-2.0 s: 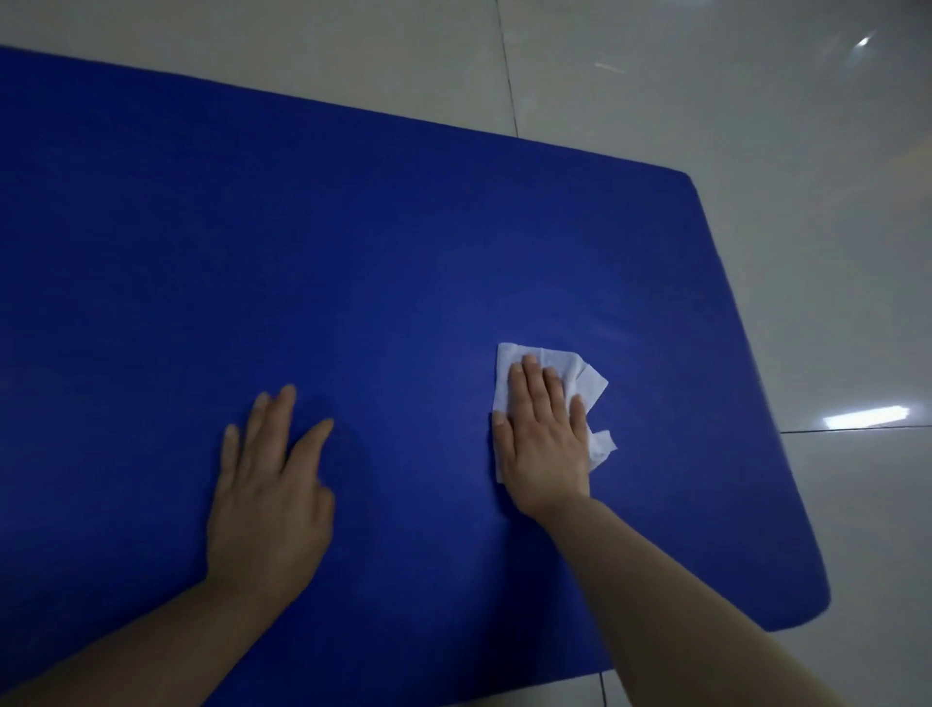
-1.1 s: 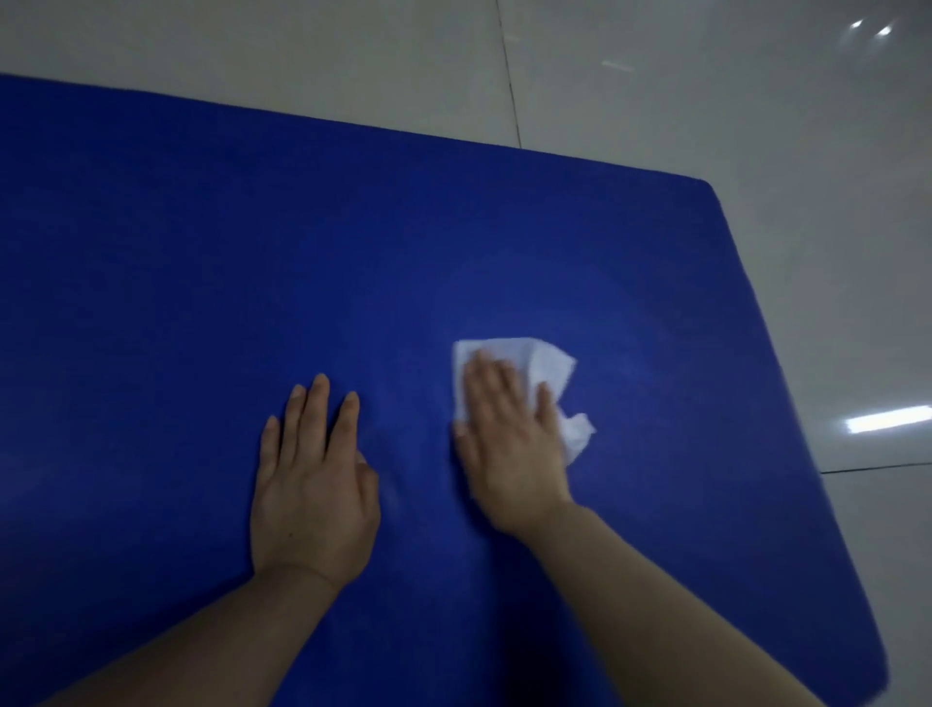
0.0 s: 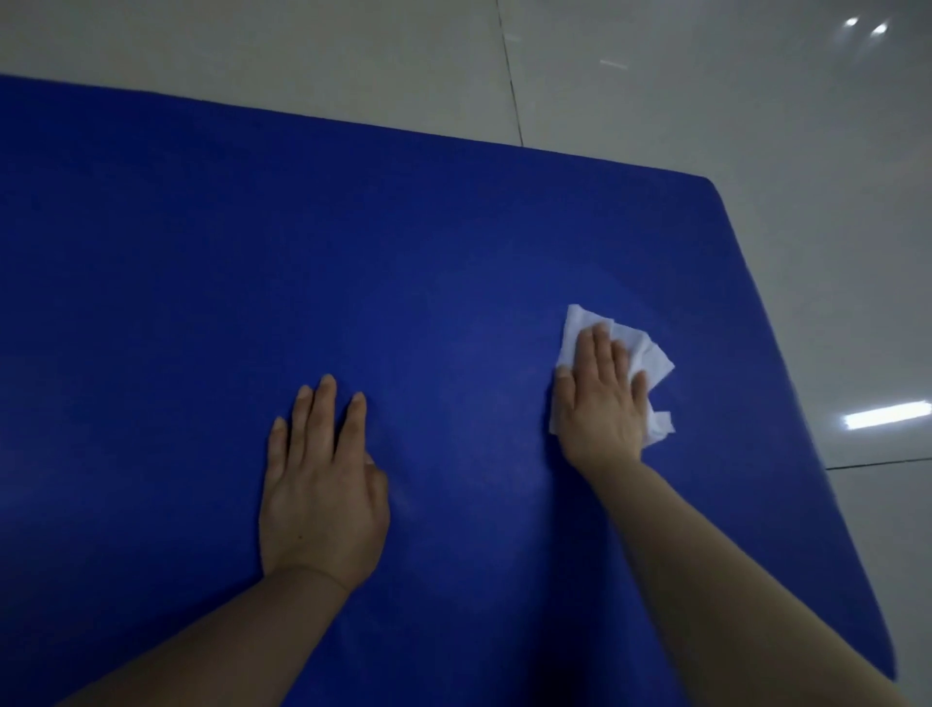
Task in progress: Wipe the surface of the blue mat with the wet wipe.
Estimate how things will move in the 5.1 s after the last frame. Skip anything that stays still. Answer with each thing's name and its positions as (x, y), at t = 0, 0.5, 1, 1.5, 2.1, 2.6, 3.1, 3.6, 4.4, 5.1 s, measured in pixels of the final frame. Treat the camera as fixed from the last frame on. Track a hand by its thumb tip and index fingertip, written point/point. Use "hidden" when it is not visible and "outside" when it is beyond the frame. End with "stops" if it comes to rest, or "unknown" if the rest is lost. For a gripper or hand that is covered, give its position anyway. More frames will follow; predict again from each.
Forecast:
white wet wipe: (612, 376) (595, 362) (587, 348) (578, 329) (491, 315) (542, 287) (574, 271) (600, 276) (511, 247) (567, 212)
left hand: (358, 454)/(343, 401) (359, 454)/(345, 403) (359, 456)/(343, 402) (366, 424)/(368, 392) (384, 351)/(383, 324) (382, 351)/(383, 324) (382, 353)/(385, 325) (382, 352)/(386, 325) (425, 244)/(419, 213) (425, 244)/(421, 233)
right hand: (564, 366)/(586, 329) (550, 348)/(577, 316) (542, 334)/(573, 298) (528, 326)/(550, 285) (449, 331)/(452, 290) (498, 286)/(509, 255) (531, 261)/(549, 227) (558, 267)/(578, 232) (468, 249)/(476, 213) (517, 206)/(529, 180)

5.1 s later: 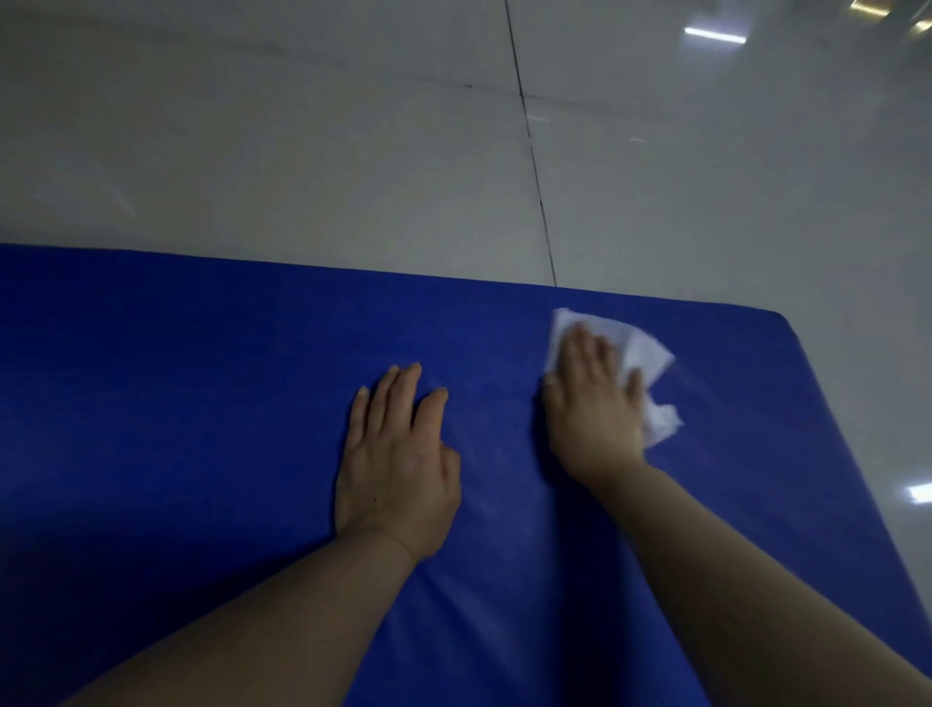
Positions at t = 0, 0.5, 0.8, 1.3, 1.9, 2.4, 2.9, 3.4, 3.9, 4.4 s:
white wet wipe: (612, 376) (504, 352) (606, 333) (602, 344) (620, 337) (718, 342) (682, 344) (698, 345) (777, 352) (762, 370)
left hand: (434, 435)/(431, 401) (436, 435)/(432, 396) (435, 435)/(432, 399) (449, 479)/(459, 404) (528, 417)/(504, 379) (527, 416)/(505, 376) (526, 415)/(502, 374) stops
right hand: (550, 371)/(563, 328) (461, 378)/(454, 325) (548, 322)/(563, 283) (555, 336)/(571, 290) (580, 331)/(579, 289) (679, 328)/(701, 292) (628, 337)/(641, 296) (660, 344)/(651, 302) (734, 342)/(742, 309) (724, 368)/(719, 331)

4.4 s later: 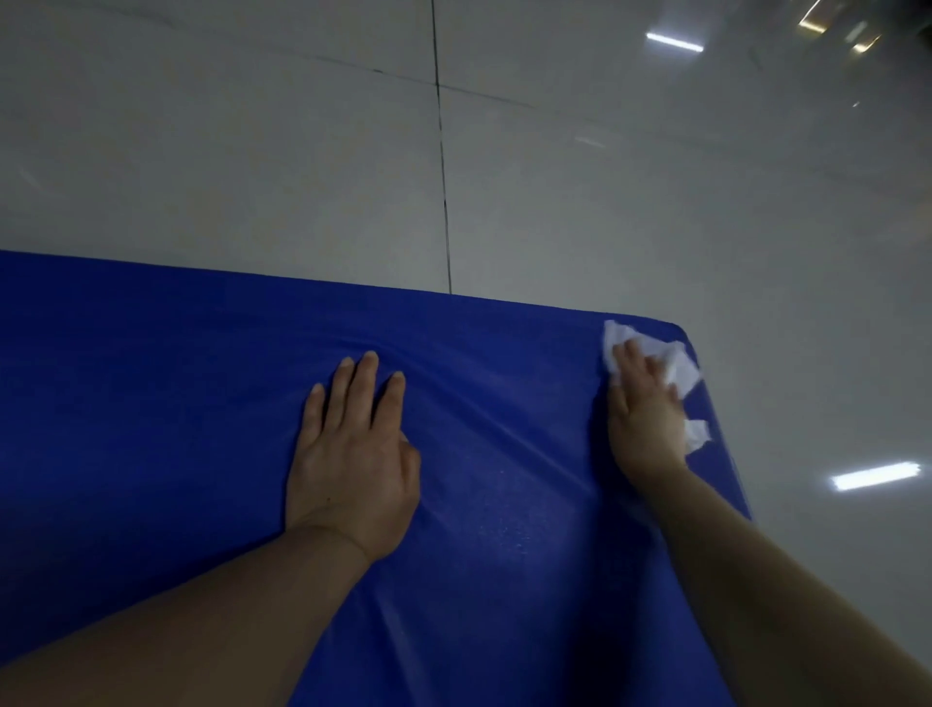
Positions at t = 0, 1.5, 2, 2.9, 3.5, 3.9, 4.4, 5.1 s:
white wet wipe: (655, 386) (629, 471) (613, 543) (707, 590) outside outside outside outside
left hand: (397, 430)/(383, 384) (464, 533)/(448, 467) (474, 534)/(457, 462) (460, 580)/(472, 514) outside/(440, 628) outside/(439, 627) outside/(441, 622) outside
right hand: (618, 383)/(618, 344) (578, 475)/(575, 412) (576, 569)/(566, 486) (645, 583)/(664, 505) outside/(587, 647) outside outside outside

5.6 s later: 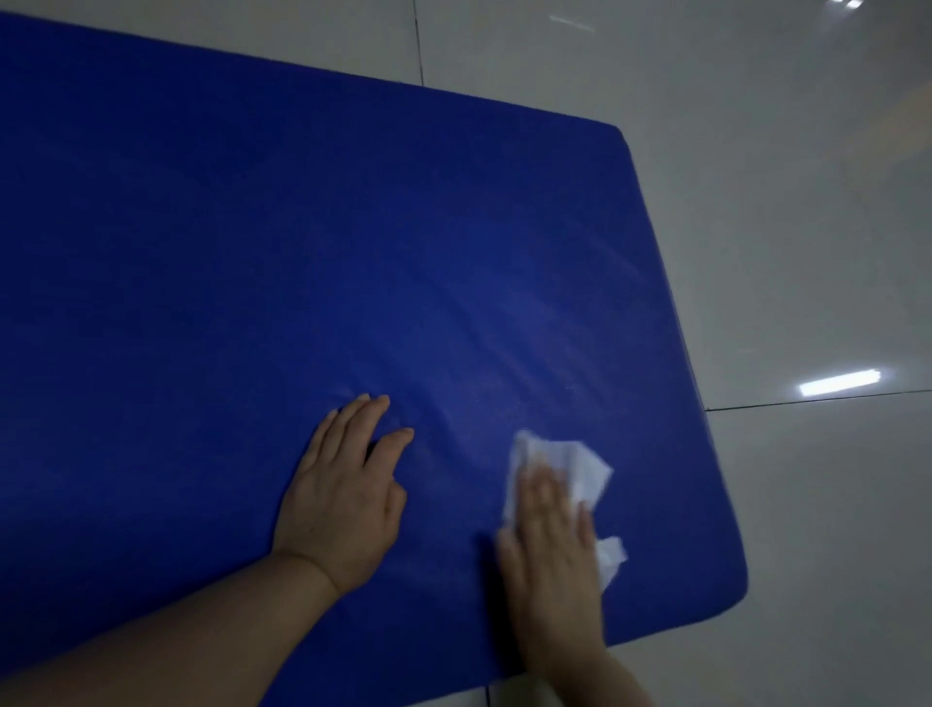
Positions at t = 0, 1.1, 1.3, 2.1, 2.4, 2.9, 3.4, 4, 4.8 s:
white wet wipe: (562, 509) (597, 544) (598, 545) (683, 525) (702, 480) (635, 394) (621, 391) (565, 258) (591, 237)
left hand: (384, 469)/(396, 433) (385, 470)/(396, 434) (385, 470)/(397, 434) (386, 470)/(398, 436) (385, 470)/(399, 435) (384, 472)/(402, 437) (453, 300)/(461, 270) (452, 295)/(452, 284) (451, 295)/(454, 287)
right hand: (506, 519)/(525, 460) (541, 540)/(579, 482) (543, 551)/(570, 496) (643, 529)/(659, 476) (668, 460)/(692, 421) (585, 389)/(600, 350) (577, 391)/(579, 348) (528, 261)/(524, 232) (551, 224)/(567, 189)

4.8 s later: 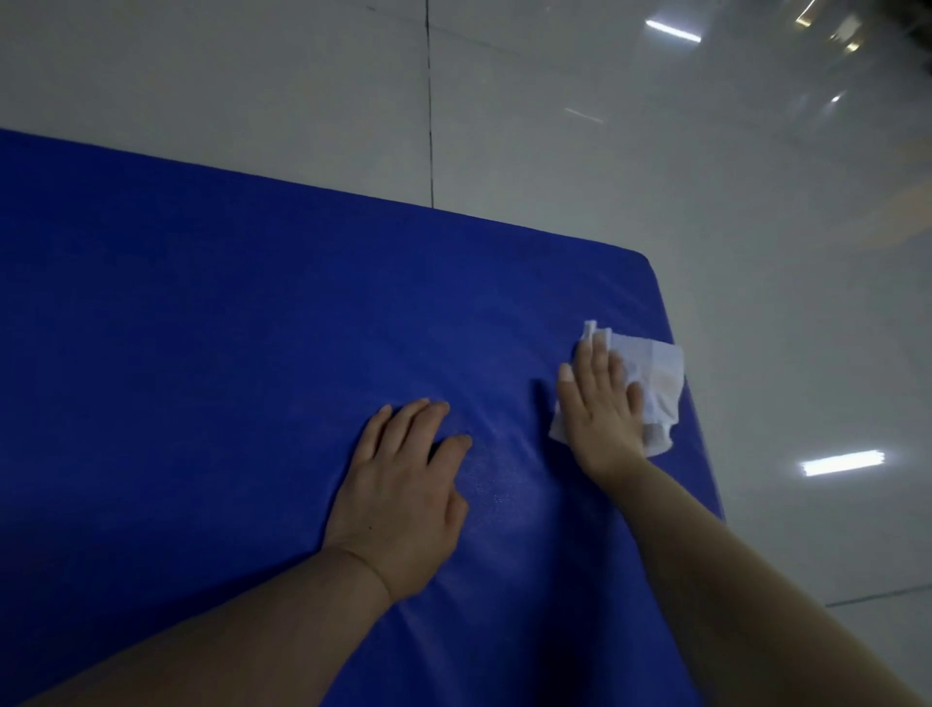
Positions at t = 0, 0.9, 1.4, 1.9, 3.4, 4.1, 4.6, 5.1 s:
white wet wipe: (619, 391) (572, 345) (531, 286) (497, 248) (673, 464) (750, 624) outside outside
left hand: (449, 480)/(453, 451) (402, 354)/(392, 323) (401, 354)/(395, 322) (400, 355)/(396, 324) (406, 341)/(409, 299) (401, 642)/(416, 566) (372, 705)/(408, 618) outside
right hand: (572, 372)/(591, 330) (518, 341)/(528, 292) (489, 270)/(486, 238) (463, 241)/(457, 205) (625, 455)/(649, 415) (690, 596)/(722, 552) outside outside

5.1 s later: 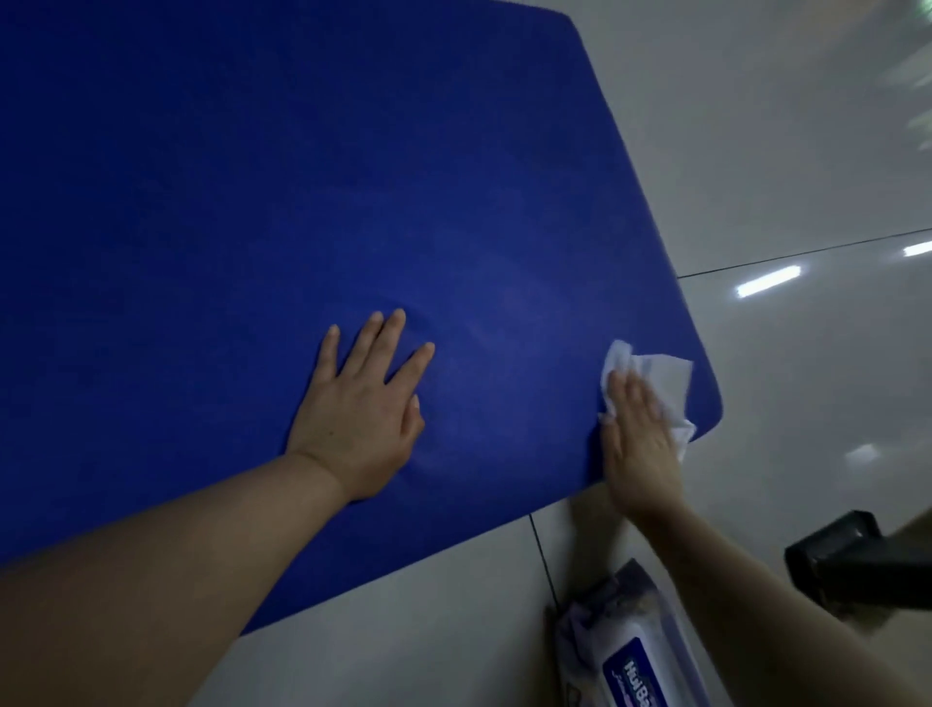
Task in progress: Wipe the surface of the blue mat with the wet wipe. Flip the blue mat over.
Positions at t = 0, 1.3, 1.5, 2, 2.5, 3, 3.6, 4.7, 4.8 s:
white wet wipe: (648, 401) (671, 408) (638, 426) (506, 465) (555, 459) (424, 532) hidden hidden hidden
left hand: (413, 393)/(414, 345) (410, 387)/(415, 344) (402, 386)/(408, 349) (229, 514)/(241, 447) (231, 508)/(249, 445) (208, 496)/(239, 422) unknown
right hand: (606, 408)/(622, 364) (627, 391)/(661, 364) (592, 416)/(624, 387) (452, 498)/(470, 429) (505, 456)/(540, 410) (370, 587)/(389, 492) unknown

